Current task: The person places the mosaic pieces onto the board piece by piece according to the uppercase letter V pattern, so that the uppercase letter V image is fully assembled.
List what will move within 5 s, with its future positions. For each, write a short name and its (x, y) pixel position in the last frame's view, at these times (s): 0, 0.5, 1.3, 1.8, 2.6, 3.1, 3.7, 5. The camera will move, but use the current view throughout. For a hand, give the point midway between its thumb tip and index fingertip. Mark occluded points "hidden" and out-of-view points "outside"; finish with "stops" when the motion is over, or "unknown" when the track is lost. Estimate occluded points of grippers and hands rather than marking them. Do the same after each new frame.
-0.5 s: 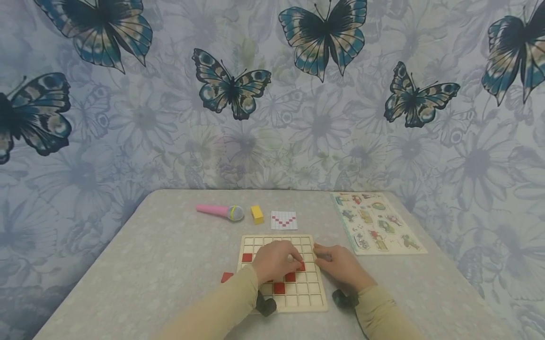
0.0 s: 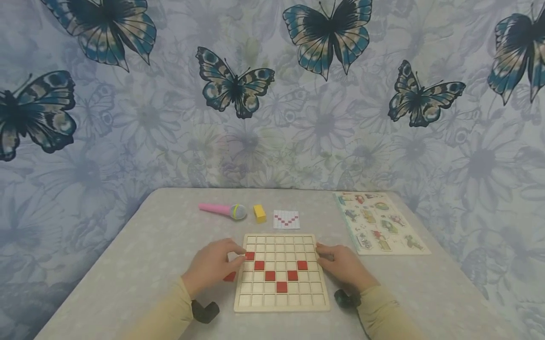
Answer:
red square mosaic tile: (230, 277) (230, 277) (232, 270) (231, 269) (238, 261) (273, 256) (308, 255) (313, 257)
left hand: (240, 257) (222, 264) (225, 269) (224, 267) (231, 263) (266, 257) (300, 255) (305, 258)

